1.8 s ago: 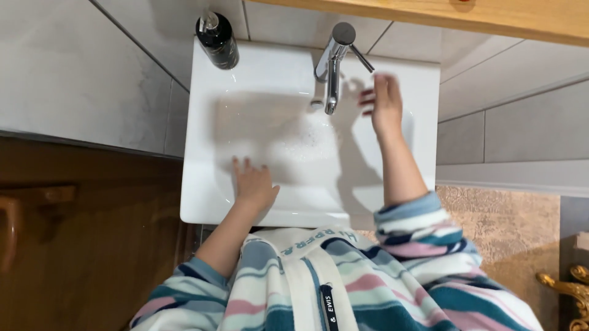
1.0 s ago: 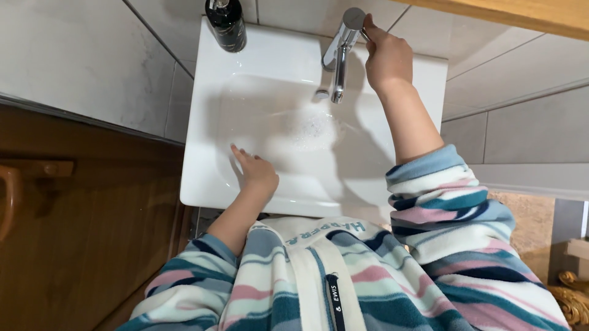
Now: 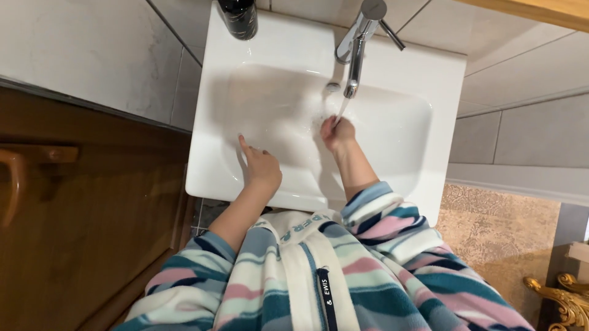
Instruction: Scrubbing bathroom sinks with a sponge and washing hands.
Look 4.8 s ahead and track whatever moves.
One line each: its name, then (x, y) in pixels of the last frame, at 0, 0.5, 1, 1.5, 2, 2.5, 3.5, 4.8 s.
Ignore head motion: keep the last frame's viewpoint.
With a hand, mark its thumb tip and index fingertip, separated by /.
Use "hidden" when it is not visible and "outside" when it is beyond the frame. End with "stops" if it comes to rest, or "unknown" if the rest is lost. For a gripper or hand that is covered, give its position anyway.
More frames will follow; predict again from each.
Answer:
left hand: (269, 168)/(260, 152) (270, 167)/(265, 150) (268, 165)/(264, 153) (267, 167)/(267, 152) (295, 164)/(305, 150) (360, 83)/(387, 54) (374, 96)/(406, 64) (366, 86)/(365, 114)
right hand: (334, 118)/(332, 117) (345, 109)/(336, 105) (338, 124)/(331, 121) (343, 117)/(336, 112) (340, 120)/(333, 117) (339, 120)/(331, 114) (343, 148)/(340, 139) (353, 134)/(356, 153)

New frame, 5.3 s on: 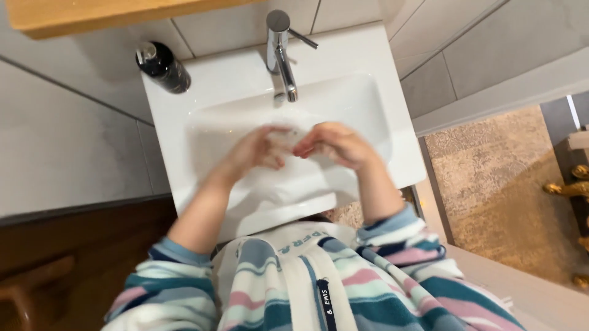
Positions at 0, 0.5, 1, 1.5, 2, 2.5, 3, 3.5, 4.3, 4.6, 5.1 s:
left hand: (267, 126)/(289, 131) (266, 195)/(268, 181) (326, 193)/(331, 180) (395, 205)/(386, 184) (524, 172)/(524, 163) outside outside outside outside outside outside
right hand: (323, 131)/(307, 142) (329, 207)/(326, 193) (390, 230)/(384, 216) (494, 235)/(488, 222) (544, 208)/(540, 198) outside outside outside outside outside outside

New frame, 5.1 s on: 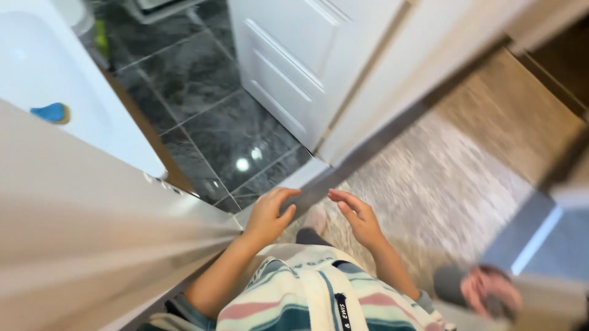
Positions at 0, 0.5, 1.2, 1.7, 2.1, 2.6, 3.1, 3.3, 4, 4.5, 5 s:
blue and yellow sponge: (51, 113) (51, 113) (51, 113) (51, 113) (51, 113) (51, 113) (51, 113) (68, 109) (85, 109) (53, 97) (40, 93)
left hand: (294, 207)/(297, 192) (241, 136)/(233, 124) (105, 115)/(89, 117) (86, 106)/(74, 115) (79, 72)/(68, 83) (88, 71)/(81, 85) (97, 78)/(90, 92) (102, 79)/(98, 95) (95, 77)/(90, 92) (87, 79)/(81, 94) (86, 81)/(80, 95)
right hand: (341, 203)/(333, 192) (286, 91)/(276, 92) (70, 50)/(35, 50) outside outside outside (20, 82)/(18, 85) (73, 100)/(76, 104) (102, 101)/(80, 116) (16, 88)/(45, 111) (6, 80)/(31, 107)

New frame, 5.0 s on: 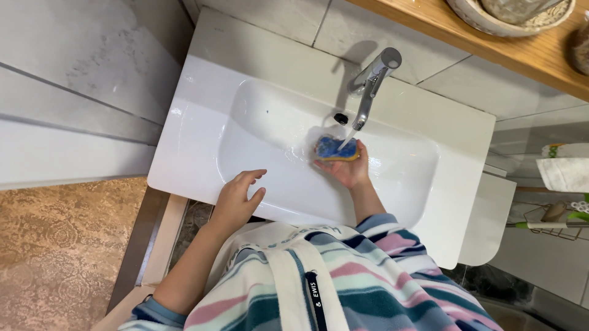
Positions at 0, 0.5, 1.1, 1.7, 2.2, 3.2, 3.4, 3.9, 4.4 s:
blue and yellow sponge: (337, 149) (333, 152) (303, 104) (335, 151) (337, 135) (339, 138) (339, 136) (332, 139) hidden
left hand: (263, 189)/(265, 173) (265, 189)/(266, 171) (262, 191)/(264, 173) (262, 189)/(265, 172) (343, 129)/(334, 128) (357, 133)/(329, 120) (358, 138)/(341, 122) (343, 137)/(351, 124) (362, 133)/(347, 142)
right hand: (359, 140)/(331, 133) (363, 136)/(332, 134) (289, 107)/(288, 100) (332, 132)/(340, 144) (346, 123)/(339, 125) (369, 140)/(354, 130) (375, 145)/(356, 134) (387, 152)/(368, 139) (373, 154)/(357, 149)

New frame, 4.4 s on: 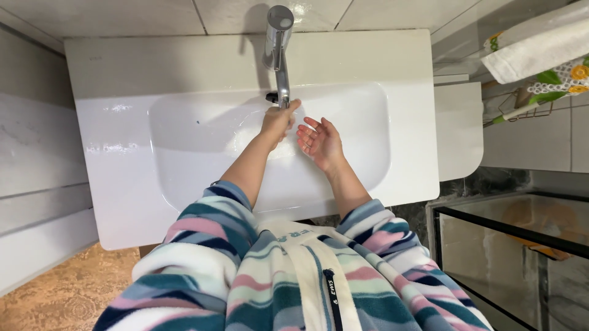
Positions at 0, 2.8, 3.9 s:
left hand: (302, 103)/(292, 118) (169, 32)/outside (270, 124)/(285, 106)
right hand: (323, 119)/(306, 120) (290, 111)/(283, 109) (315, 114)/(301, 103)

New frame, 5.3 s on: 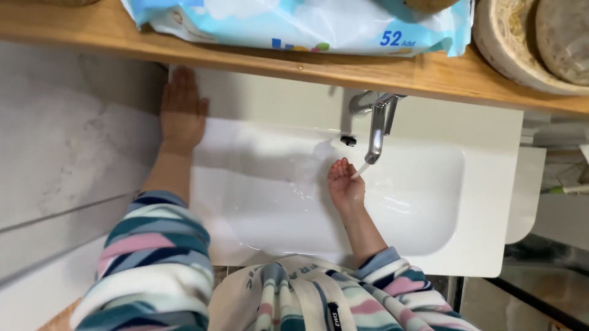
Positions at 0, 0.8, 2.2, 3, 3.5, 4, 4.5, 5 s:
left hand: (204, 101)/(189, 71) (332, 163)/(354, 160) (328, 163)/(349, 154) (336, 163)/(353, 154) (353, 158)/(363, 162) (327, 169)/(348, 161) (332, 166)/(354, 152) (303, 171)/(322, 154)
right hand: (351, 166)/(344, 161) (380, 180)/(368, 164) (380, 168)/(367, 154) (383, 166)/(374, 154) (451, 62)/(437, 53) (382, 170)/(365, 158) (389, 166)/(374, 153) (346, 162)/(334, 152)

